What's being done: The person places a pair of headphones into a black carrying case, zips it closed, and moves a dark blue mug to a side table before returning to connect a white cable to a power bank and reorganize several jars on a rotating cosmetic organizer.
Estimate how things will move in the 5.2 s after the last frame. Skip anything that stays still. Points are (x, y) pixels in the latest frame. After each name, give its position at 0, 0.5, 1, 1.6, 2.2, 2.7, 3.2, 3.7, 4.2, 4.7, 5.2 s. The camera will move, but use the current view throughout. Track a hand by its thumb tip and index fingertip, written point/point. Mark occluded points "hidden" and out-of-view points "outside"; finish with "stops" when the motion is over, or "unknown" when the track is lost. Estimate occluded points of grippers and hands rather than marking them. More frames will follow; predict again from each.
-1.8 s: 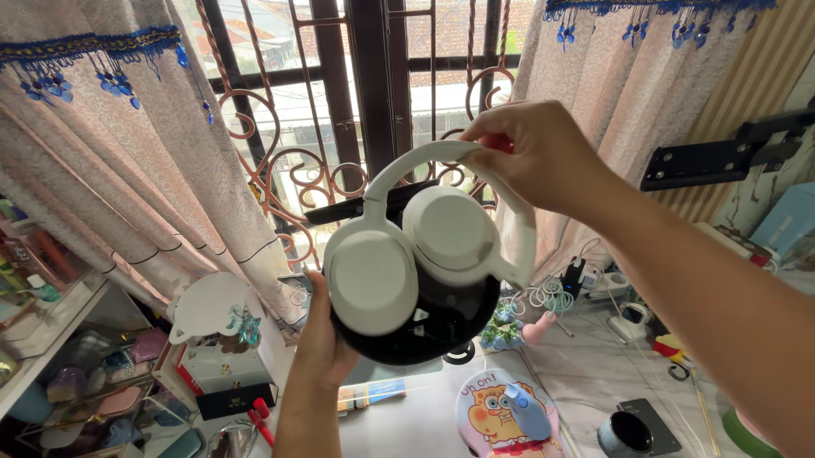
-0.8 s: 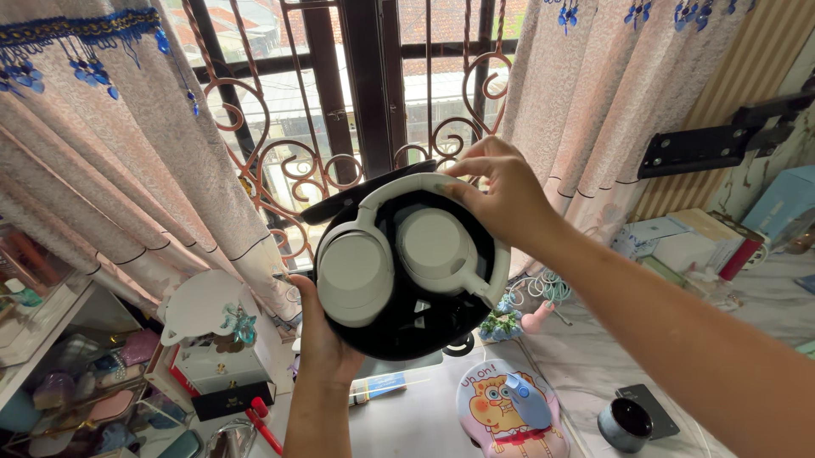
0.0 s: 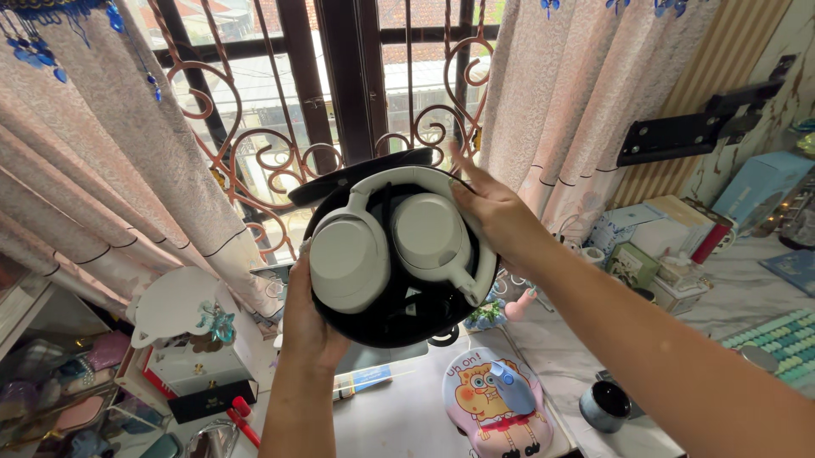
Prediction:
white over-ear headphones: (400, 242) (411, 246) (426, 281) (438, 290) (422, 282) (451, 308) (550, 331) hidden hidden hidden hidden
black zippered headphone case: (396, 265) (414, 265) (432, 292) (439, 299) (426, 298) (449, 318) (484, 301) (474, 301) (488, 335) (493, 317) (496, 304)
left hand: (307, 244)/(336, 233) (320, 240)/(345, 230) (350, 255)/(366, 233) (388, 271)/(374, 244) (342, 281)/(359, 274) (341, 215)/(381, 216) (343, 233)/(424, 231) (414, 281)/(413, 260) (447, 300)/(449, 295) (432, 240)/(428, 254) (429, 229)/(420, 243)
right hand: (452, 186)/(440, 161) (472, 199)/(457, 196) (453, 202)/(449, 229) (433, 224)/(462, 226) (517, 246)/(475, 253) (554, 273)/(504, 271) (575, 267)/(529, 267) (550, 280)/(521, 276) (572, 264)/(523, 266) (537, 237)/(513, 254) (553, 228)/(528, 238)

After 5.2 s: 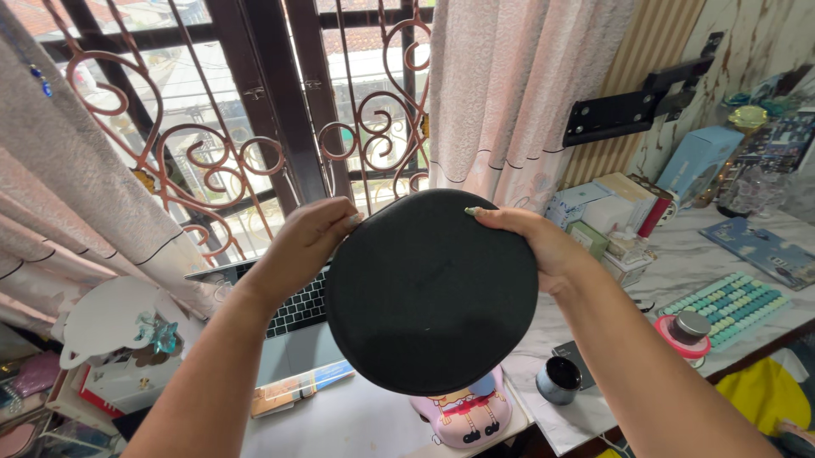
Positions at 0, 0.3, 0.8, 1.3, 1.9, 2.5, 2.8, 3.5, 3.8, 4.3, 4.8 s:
black zippered headphone case: (432, 291) (446, 310) (453, 262) (455, 264) (439, 242) (450, 264) (458, 264) (472, 217) (444, 252) (421, 247) (439, 269)
left hand: (358, 220)/(352, 235) (368, 235)/(353, 256) (361, 215)/(352, 205) (398, 233)/(393, 223) (380, 239)/(379, 232) (371, 223)/(377, 243) (376, 225)/(367, 243) (411, 275)/(407, 276) (373, 242)/(386, 236) (391, 269)/(367, 258) (417, 292)/(380, 281)
right hand: (484, 212)/(464, 223) (494, 219)/(466, 229) (525, 199)/(497, 206) (525, 208)/(501, 211) (488, 249)/(479, 242) (512, 256)/(489, 245) (523, 256)/(498, 243) (523, 219)/(507, 211) (498, 236)/(477, 226) (501, 269)/(484, 287) (521, 282)/(509, 298)

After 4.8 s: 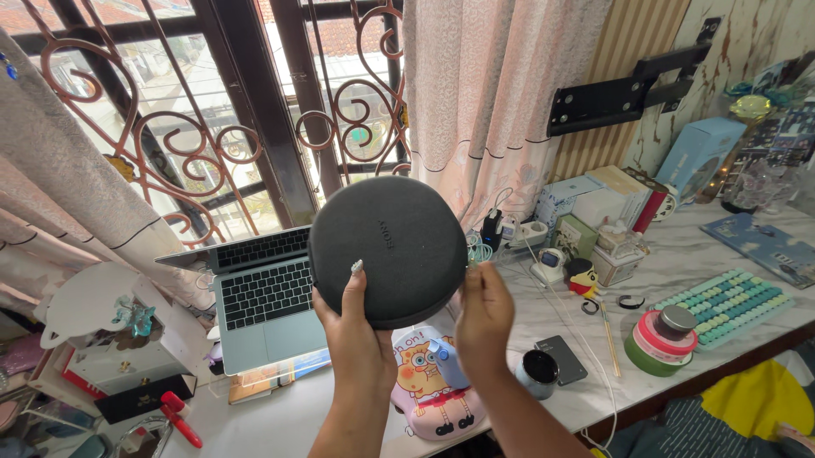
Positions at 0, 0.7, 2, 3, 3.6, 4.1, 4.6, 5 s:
black zippered headphone case: (387, 252) (392, 264) (371, 253) (521, 310) (519, 299) (509, 290) stops
left hand: (356, 272)/(329, 264) (278, 230)/(334, 234) (298, 248)/(318, 232) (498, 321)/(474, 328) (508, 321)/(482, 325) (501, 329)/(493, 324) (487, 399)/(475, 369) (505, 417)/(504, 384)
right hand: (472, 266)/(461, 283) (483, 186)/(454, 180) (477, 202)/(438, 204) (556, 294)/(555, 296) (556, 287)/(556, 288) (547, 291)/(554, 281) (570, 352)/(571, 334) (526, 378)/(544, 343)

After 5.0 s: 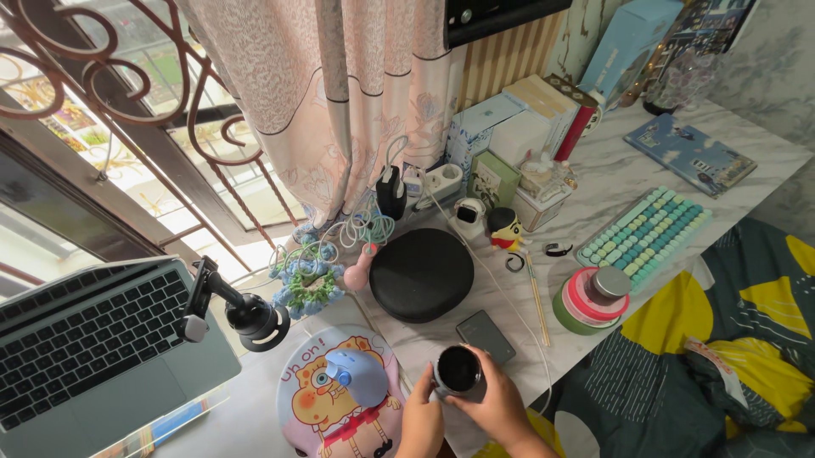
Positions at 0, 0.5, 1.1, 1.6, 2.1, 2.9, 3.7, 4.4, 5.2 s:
dark blue ceramic mug: (457, 371) (441, 336) (373, 295) outside hidden hidden hidden hidden hidden
left hand: (434, 406)/(430, 367) (389, 348)/(405, 335) (316, 304)/(340, 279) outside unknown
right hand: (447, 397)/(465, 346) (427, 362)/(450, 311) (346, 344)/(374, 271) outside unknown

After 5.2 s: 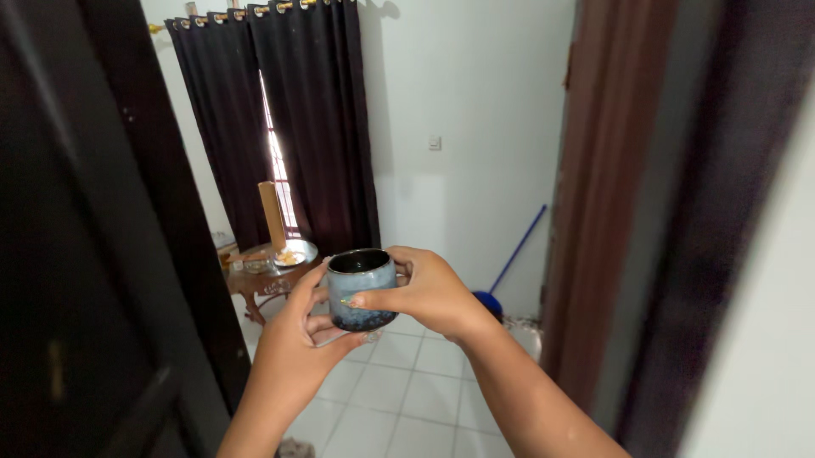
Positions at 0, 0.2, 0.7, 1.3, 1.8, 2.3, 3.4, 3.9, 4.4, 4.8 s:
dark blue ceramic mug: (362, 289) (342, 229) (340, 180) (304, 164) (283, 162) (269, 172) (262, 230) (264, 238) (266, 243) (265, 232)
left hand: (366, 339)/(329, 254) (347, 272)/(322, 212) (344, 208)/(326, 175) (306, 186)/(293, 164) (287, 182)/(276, 165) (273, 191)/(264, 180) (265, 244)/(262, 240) (266, 253)/(264, 250) (267, 257)/(265, 256) (256, 253)/(248, 246)
right hand: (358, 302)/(358, 270) (341, 242)/(344, 225) (339, 193)/(338, 184) (303, 176)/(299, 166) (284, 175)/(281, 167) (270, 186)/(269, 179) (265, 243)/(265, 237) (267, 251)/(266, 245) (268, 258)/(269, 249) (268, 248)/(265, 236)

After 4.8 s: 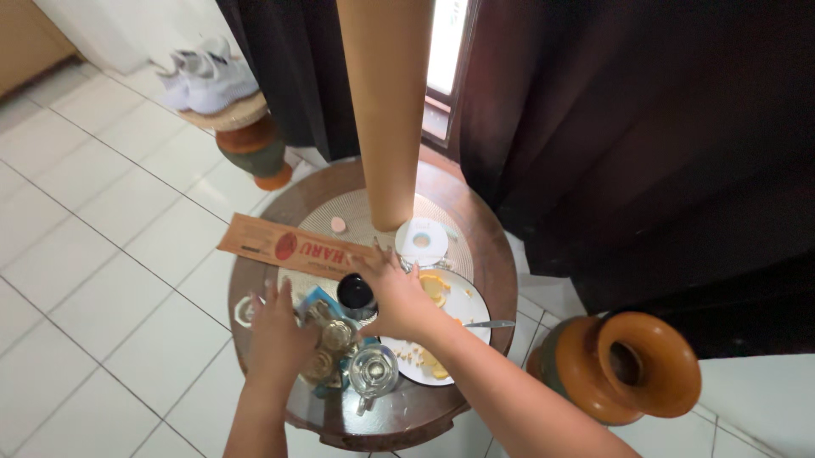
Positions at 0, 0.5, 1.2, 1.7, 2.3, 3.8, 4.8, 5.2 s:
left hand: (314, 323)/(283, 277) (138, 350)/outside unknown
right hand: (365, 343)/(353, 256) (174, 335)/(51, 92) unknown

